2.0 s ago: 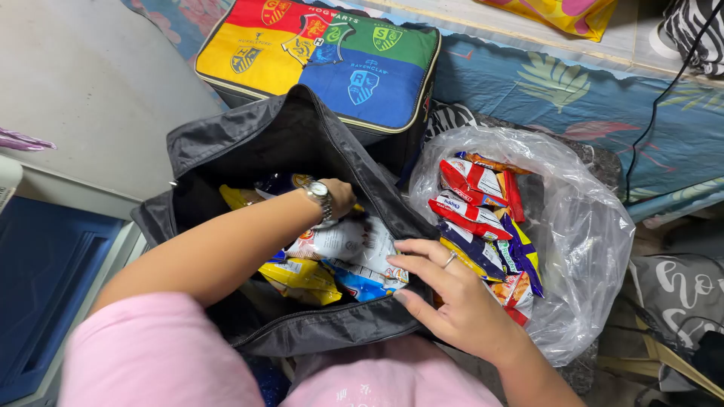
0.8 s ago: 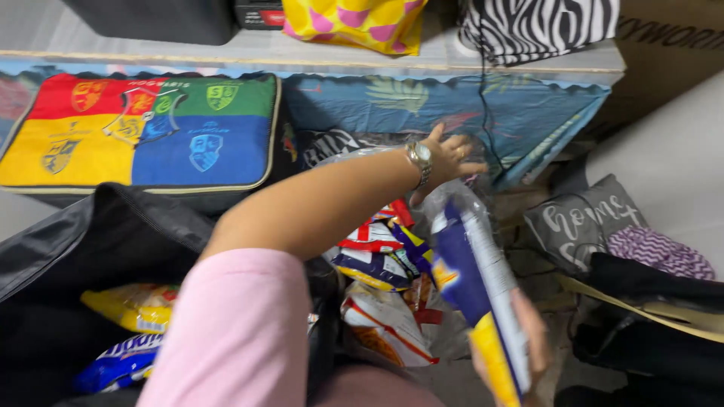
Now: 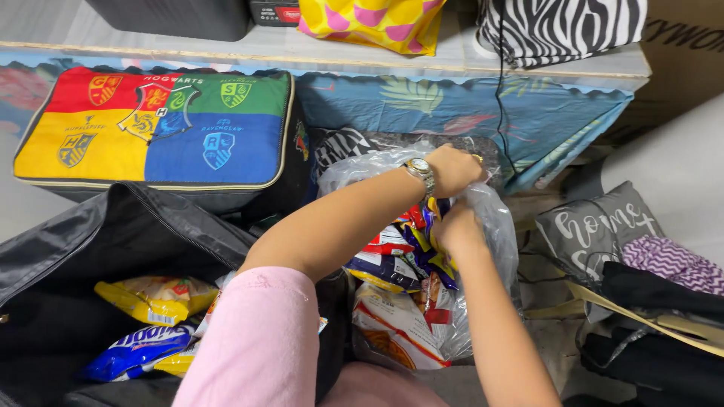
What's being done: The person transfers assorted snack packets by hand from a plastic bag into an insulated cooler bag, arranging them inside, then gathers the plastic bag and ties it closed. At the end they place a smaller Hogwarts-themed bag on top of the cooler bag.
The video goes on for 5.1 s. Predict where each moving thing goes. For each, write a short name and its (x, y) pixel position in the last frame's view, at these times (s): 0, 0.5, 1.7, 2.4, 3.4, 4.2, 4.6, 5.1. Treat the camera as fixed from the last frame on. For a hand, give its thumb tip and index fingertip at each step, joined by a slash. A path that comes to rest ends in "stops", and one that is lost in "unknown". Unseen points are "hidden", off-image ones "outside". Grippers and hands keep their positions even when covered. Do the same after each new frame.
black zippered duffel bag: (136, 294) (136, 294) (138, 349) (171, 238) stops
clear plastic bag of snacks: (419, 254) (405, 250) (405, 250) (405, 250) (418, 265) (426, 231) (423, 222) (417, 223)
purple and yellow snack packet: (436, 232) hidden (385, 221) hidden hidden hidden hidden hidden
white snack packet with colourful swirls: (268, 314) (268, 314) (253, 302) (458, 322) (453, 260) (448, 166) (441, 175) (441, 154)
left hand: (461, 184)/(472, 184) (416, 231)/(453, 194) (227, 346)/(239, 334) (363, 315)/(400, 238) (443, 173)/(458, 163) (457, 141)/(473, 138) (420, 168)/(444, 149) (369, 143)/(386, 128)
right hand: (435, 219)/(457, 203) (395, 182)/(421, 171) (304, 356)/(298, 279) (488, 310)/(529, 277) (460, 314)/(478, 296) (449, 189)/(463, 164) (439, 174)/(457, 167) (426, 181)/(451, 154)

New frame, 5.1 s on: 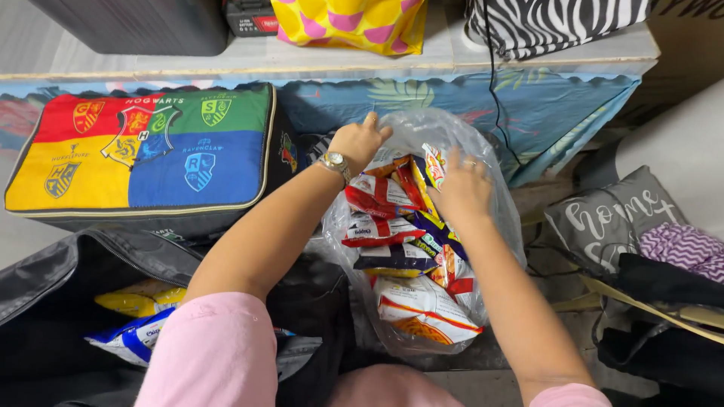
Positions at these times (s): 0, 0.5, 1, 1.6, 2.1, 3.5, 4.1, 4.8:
black zippered duffel bag: (136, 317) (136, 317) (136, 317) (136, 317) (136, 317) (172, 380) (143, 379) (143, 379)
clear plastic bag of snacks: (422, 232) (420, 238) (417, 241) (439, 207) (428, 221) (400, 236) (409, 253) (432, 235)
white snack packet with colourful swirls: (436, 170) (421, 197) stops
yellow Tempura snack packet: (176, 402) (176, 402) (176, 402) (176, 402) (176, 402) (229, 389) (497, 288) (386, 260)
left hand: (368, 152)/(384, 135) (366, 163)/(385, 142) (321, 184)/(352, 166) (323, 157)/(342, 130) (294, 203)/(310, 175) outside (374, 312)/(389, 296) (341, 269)/(337, 263)
right hand: (429, 188)/(454, 158) (360, 175)/(359, 169) (367, 263)/(355, 241) (550, 311)/(540, 314) (563, 300)/(568, 302) (239, 384)/(232, 365) (577, 303)/(549, 235) (395, 275)/(423, 241)

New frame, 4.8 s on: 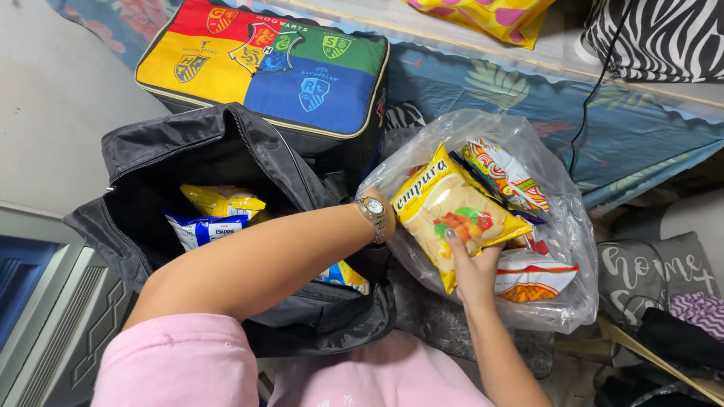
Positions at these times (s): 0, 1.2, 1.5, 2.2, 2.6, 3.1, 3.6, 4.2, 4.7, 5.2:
black zippered duffel bag: (238, 226) (238, 226) (238, 226) (238, 226) (238, 226) (238, 226) (238, 226) (238, 226) (238, 226) (253, 230)
clear plastic bag of snacks: (481, 220) (501, 208) (488, 205) (488, 205) (488, 205) (488, 205) (500, 202) (499, 212) stops
yellow Tempura snack packet: (455, 215) (418, 224) (408, 226) (426, 216) stops
blue and white chips packet: (207, 231) (207, 231) (207, 231) (189, 250) (273, 257) (593, 237) (492, 153) (443, 180) (431, 176) (442, 179)
yellow Tempura snack packet: (223, 201) (223, 201) (223, 201) (223, 201) (223, 201) (223, 201) (223, 201) (223, 201) (223, 201) (236, 208)
left hand: (381, 227)/(378, 222) (412, 233)/(422, 222) (370, 230)/(396, 203) (197, 303)/(191, 289) (235, 301)/(148, 181) (462, 226)/(533, 145) (439, 107)/(435, 103) (468, 142)/(470, 132) (364, 229)/(374, 232) (269, 212)/(272, 207)
right hand: (454, 234)/(487, 212) (410, 215)/(413, 205) (420, 202)/(433, 195) (217, 253)/(214, 227) (351, 268)/(323, 245) (596, 276)/(630, 245) (490, 207)/(517, 174) (428, 191)/(438, 161) (420, 207)/(433, 172) (330, 312)/(316, 281)

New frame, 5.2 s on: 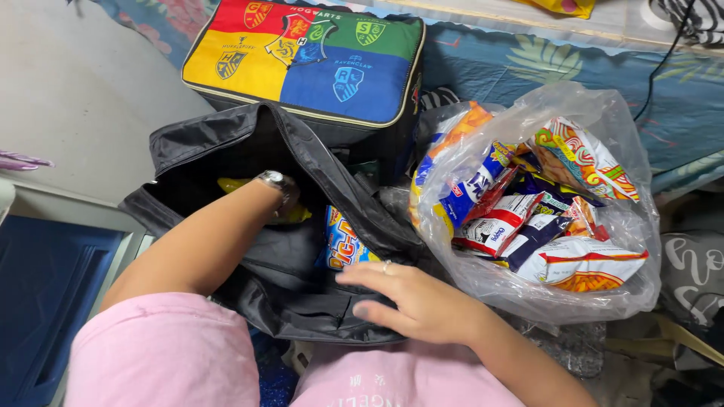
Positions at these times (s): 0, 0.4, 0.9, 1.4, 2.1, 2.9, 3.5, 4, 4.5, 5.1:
black zippered duffel bag: (283, 226) (289, 223) (308, 226) stops
clear plastic bag of snacks: (537, 203) (537, 203) (537, 203) (538, 208) (549, 200) (549, 200) (547, 181) (542, 197) (545, 191) (544, 184)
yellow Tempura snack packet: (266, 201) (317, 225) (531, 223) (529, 193) (537, 183) (619, 186) (619, 186) (619, 186) (619, 186) (601, 199)
blue and yellow Pic-A packet: (347, 243) (347, 243) (347, 243) (347, 243) (347, 241) (504, 208) (680, 247) (558, 291) (480, 253) (523, 259)
left hand: (298, 205)/(300, 200) (258, 257)/(259, 245) (482, 396)/(490, 383) (448, 304)/(455, 302) (344, 230)/(344, 223) (426, 316)/(472, 281) (503, 303)/(524, 258) (504, 320)/(508, 312) (512, 316)/(518, 306) (571, 336)/(570, 323)
right hand: (360, 308)/(345, 277) (346, 315)/(330, 268) (599, 261)/(562, 233) (554, 185)/(544, 180) (476, 223)/(507, 178) (471, 366)/(510, 270) (688, 300)/(713, 265) (581, 306)/(578, 263) (479, 267)/(485, 243) (567, 178)/(554, 156)

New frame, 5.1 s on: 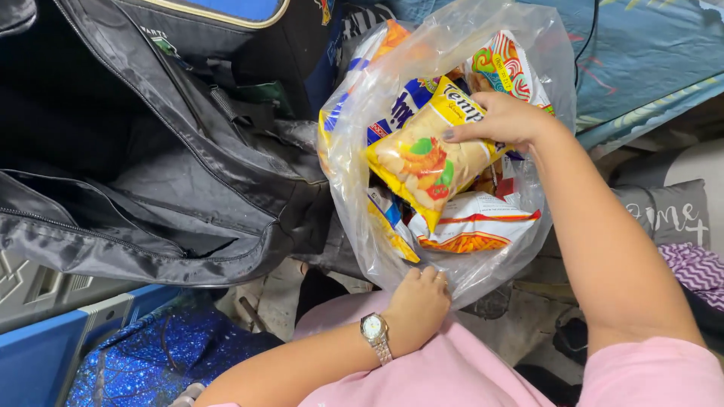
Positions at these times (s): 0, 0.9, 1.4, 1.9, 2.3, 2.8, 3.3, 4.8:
black zippered duffel bag: (147, 164) (147, 164) (147, 164) (147, 164) (147, 164) (131, 144) (165, 170) (65, 171)
four-colour Hogwarts bag: (215, 23) (215, 23) (215, 23) (215, 23) (215, 23) (215, 23) (215, 23) outside
clear plastic bag of snacks: (447, 153) (449, 167) (445, 165) (430, 186) (463, 162) (478, 178) stops
yellow Tempura snack packet: (436, 153) (476, 262) (414, 269) (453, 260) stops
left hand: (436, 306)/(438, 294) (449, 312)/(450, 306) (456, 332)/(451, 309) (469, 246)/(505, 215) (278, 282)/(279, 259) (45, 229)/(26, 198) (152, 162)/(128, 89) outside
right hand: (451, 142)/(450, 119) (515, 285)/(507, 237) (422, 270)/(415, 253) (519, 199)/(525, 177) (515, 160)/(542, 122) (265, 230)/(278, 190) (283, 151)/(323, 131) (448, 85)/(446, 94)

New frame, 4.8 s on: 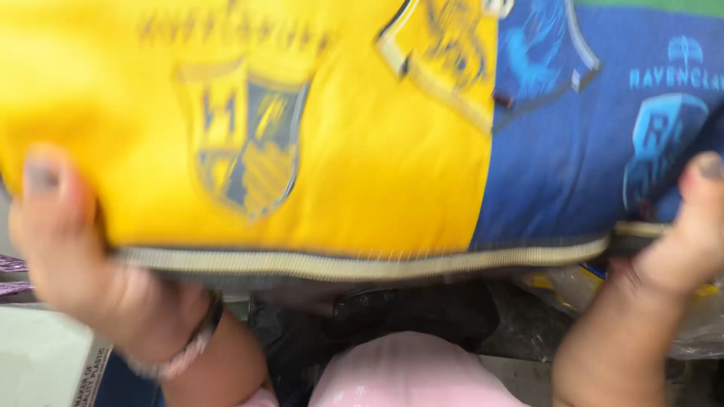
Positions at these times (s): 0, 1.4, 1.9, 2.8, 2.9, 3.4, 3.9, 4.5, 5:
four-colour Hogwarts bag: (430, 124) (372, 234) (369, 256) (377, 254) (371, 251) (372, 256) (362, 264) (373, 242) (374, 248)
left hand: (67, 185)/(78, 169) (293, 354)/(293, 356) (464, 250)/(467, 225) (257, 189)/(262, 190) (248, 185)/(259, 186) (211, 271)/(216, 264) (344, 370)/(347, 358) (374, 334)/(368, 317) (507, 322)/(504, 316)
right hand: (708, 182)/(698, 187) (546, 233)/(535, 239) (476, 177)/(450, 168) (480, 167)/(477, 158) (482, 166)/(480, 158) (484, 172)/(489, 163) (476, 185)/(473, 166) (417, 338)/(423, 335) (533, 332)/(536, 325)

